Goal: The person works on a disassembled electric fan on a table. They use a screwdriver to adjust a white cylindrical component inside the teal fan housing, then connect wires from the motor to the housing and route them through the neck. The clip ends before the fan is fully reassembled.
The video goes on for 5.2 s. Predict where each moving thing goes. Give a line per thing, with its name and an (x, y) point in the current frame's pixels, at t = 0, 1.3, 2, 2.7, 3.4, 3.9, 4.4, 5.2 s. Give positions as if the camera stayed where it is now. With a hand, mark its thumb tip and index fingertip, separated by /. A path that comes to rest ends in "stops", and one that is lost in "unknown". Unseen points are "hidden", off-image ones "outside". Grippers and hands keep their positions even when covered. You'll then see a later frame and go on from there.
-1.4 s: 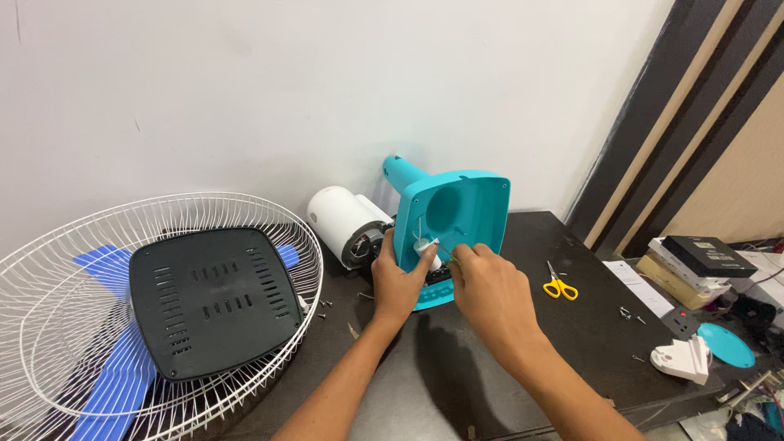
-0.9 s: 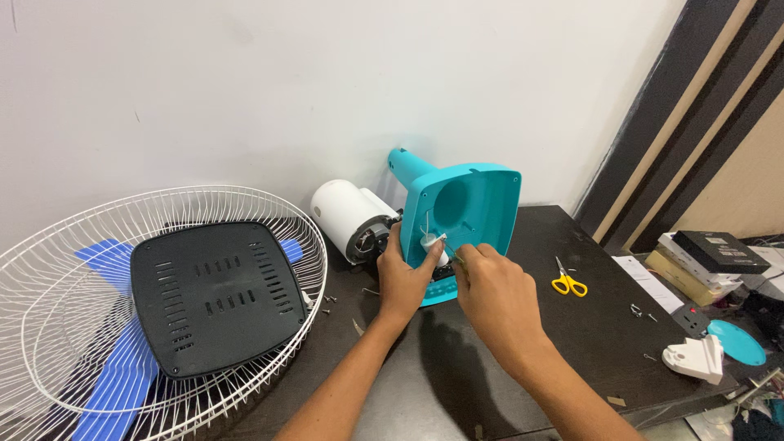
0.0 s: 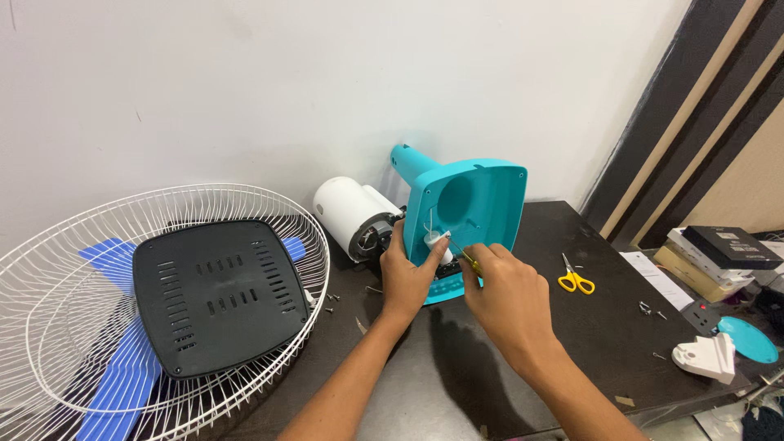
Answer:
teal fan base housing: (464, 223) (463, 221) (463, 223) (458, 222) (461, 225) (457, 236) (465, 245) (467, 249)
yellow screwdriver: (473, 265) (475, 255) (479, 276) (474, 269) (469, 261) (527, 306) (579, 317) (594, 323)
white cylindrical capacitor with wires: (439, 246) (436, 246) (437, 246) (434, 247) (435, 247) (436, 253) (445, 261) (447, 264)
left hand: (446, 240)/(426, 226) (443, 238)/(427, 230) (444, 238)/(425, 229) (442, 238)/(423, 229) (441, 241)/(422, 229) (443, 243)/(424, 231) (446, 244)/(429, 238) (427, 246)/(425, 236)
right hand: (464, 262)/(469, 260) (465, 250)/(463, 258) (467, 250)/(451, 255) (456, 249)/(460, 246) (468, 253)/(456, 254) (521, 305)/(532, 304) (563, 305)/(574, 296) (522, 307)/(535, 287)

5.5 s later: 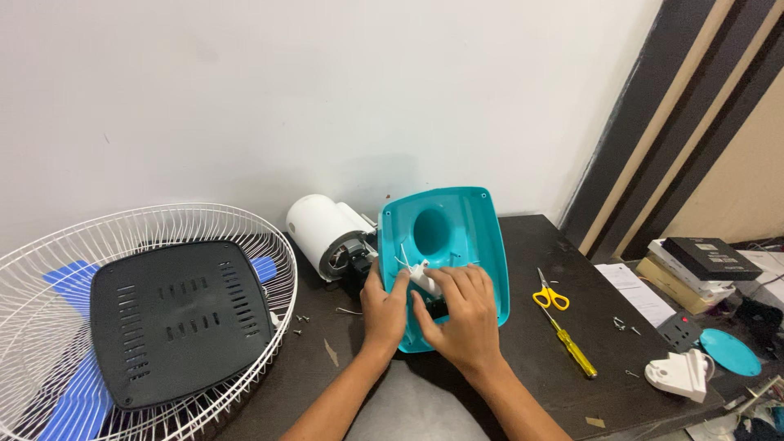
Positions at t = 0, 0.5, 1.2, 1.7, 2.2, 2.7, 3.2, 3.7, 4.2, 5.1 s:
left hand: (405, 268)/(402, 260) (402, 259)/(402, 257) (394, 258)/(398, 258) (398, 257)/(387, 249) (402, 260)/(397, 248) (407, 260)/(402, 253) (407, 260)/(400, 249) (411, 262)/(410, 254) stops
right hand: (418, 296)/(429, 273) (421, 295)/(429, 276) (422, 297)/(429, 278) (423, 292)/(435, 276) (404, 270)/(416, 253) (405, 267)/(413, 257) (404, 265)/(411, 257) (422, 273)/(426, 259) (411, 273)/(415, 256) (427, 263)/(435, 263)

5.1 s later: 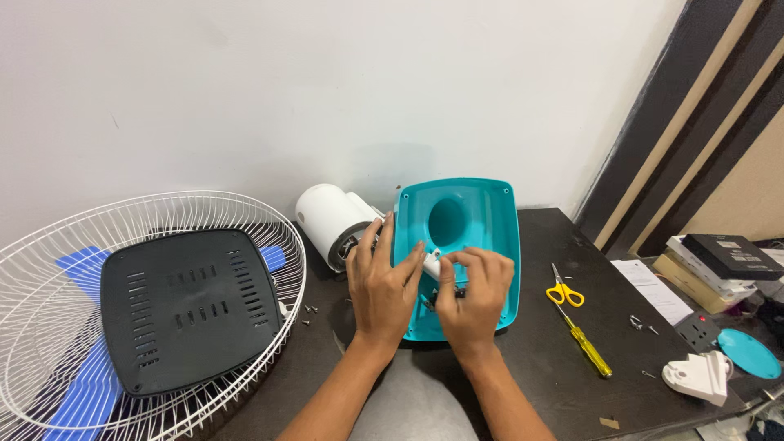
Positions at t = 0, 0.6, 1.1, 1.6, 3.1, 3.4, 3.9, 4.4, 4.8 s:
right hand: (441, 259)/(450, 259) (438, 257)/(442, 243) (472, 249)/(477, 249) (440, 255)/(445, 250) (439, 259)/(449, 243) (438, 256)/(443, 250) (461, 245)/(462, 259) (436, 253)/(443, 252) (459, 244)/(468, 265)

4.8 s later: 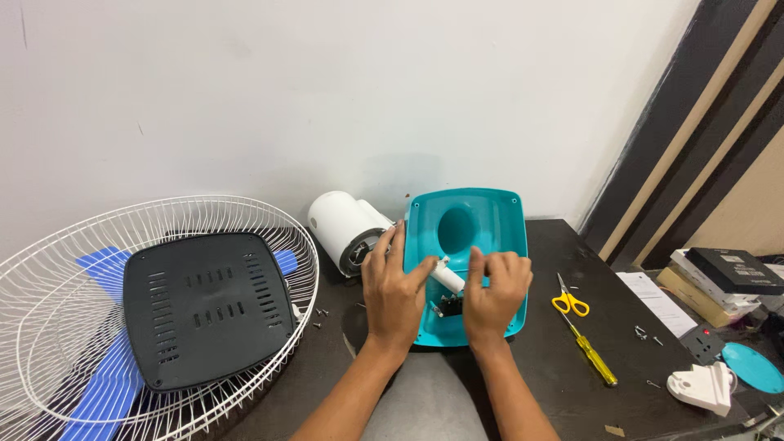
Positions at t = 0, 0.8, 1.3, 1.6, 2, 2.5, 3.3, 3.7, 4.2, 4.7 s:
right hand: (469, 249)/(477, 270) (497, 247)/(499, 254) (442, 257)/(445, 256) (470, 250)/(482, 256) (442, 257)/(439, 251) (463, 252)/(468, 251) (438, 260)/(441, 252) (434, 264)/(441, 262) (461, 257)/(464, 259) (439, 266)/(445, 263)

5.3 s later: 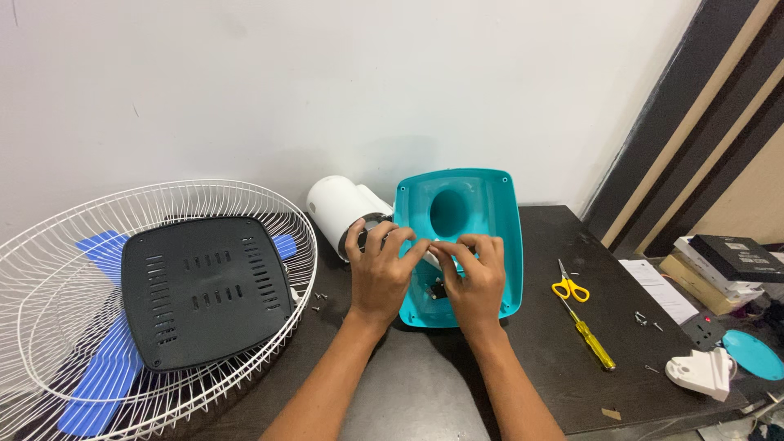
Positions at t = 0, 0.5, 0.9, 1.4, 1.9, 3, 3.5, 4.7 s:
white cylindrical capacitor with wires: (434, 258) (434, 254) (441, 253) (441, 255) (440, 252) (452, 254) (443, 253) (451, 255)
left hand: (417, 247)/(423, 242) (403, 248)/(416, 239) (413, 246)/(421, 238) (426, 249)/(425, 240) (421, 243)/(417, 238) (434, 251)/(430, 243) stops
right hand: (432, 249)/(437, 241) (463, 244)/(468, 241) (433, 247)/(434, 234) (441, 250)/(444, 245) (451, 249)/(453, 246) (440, 253)/(444, 249) (452, 249)/(460, 238) (434, 249)/(441, 248)

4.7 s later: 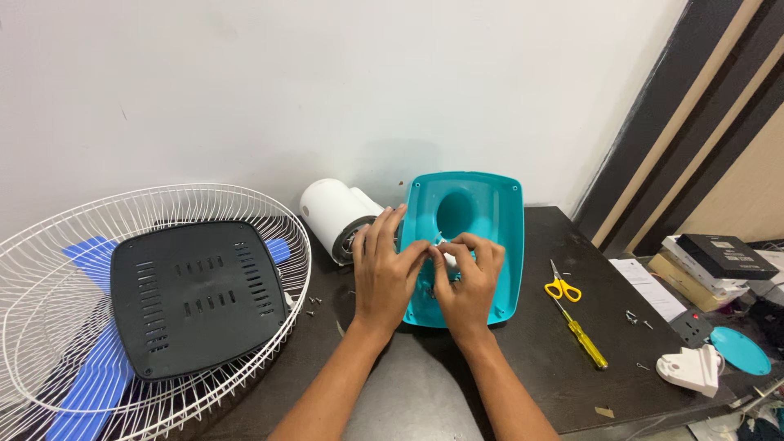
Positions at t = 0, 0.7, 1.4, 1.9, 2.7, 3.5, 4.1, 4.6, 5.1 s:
white cylindrical capacitor with wires: (448, 257) (448, 258) (439, 257) (449, 262) (450, 266) (433, 270) (438, 269) (441, 268) (443, 260)
left hand: (430, 254)/(425, 245) (427, 254)/(423, 245) (433, 255)/(427, 247) (430, 254)/(426, 243) (426, 254)/(420, 247) (416, 249)/(408, 242) (413, 255)/(412, 241) (418, 251)/(412, 243) (419, 252)/(409, 249)
right hand: (432, 251)/(438, 251) (430, 253)/(439, 243) (442, 247)/(449, 248) (431, 253)/(436, 247) (496, 246)/(501, 243) (423, 271)/(446, 253) (426, 273)/(443, 253) stops

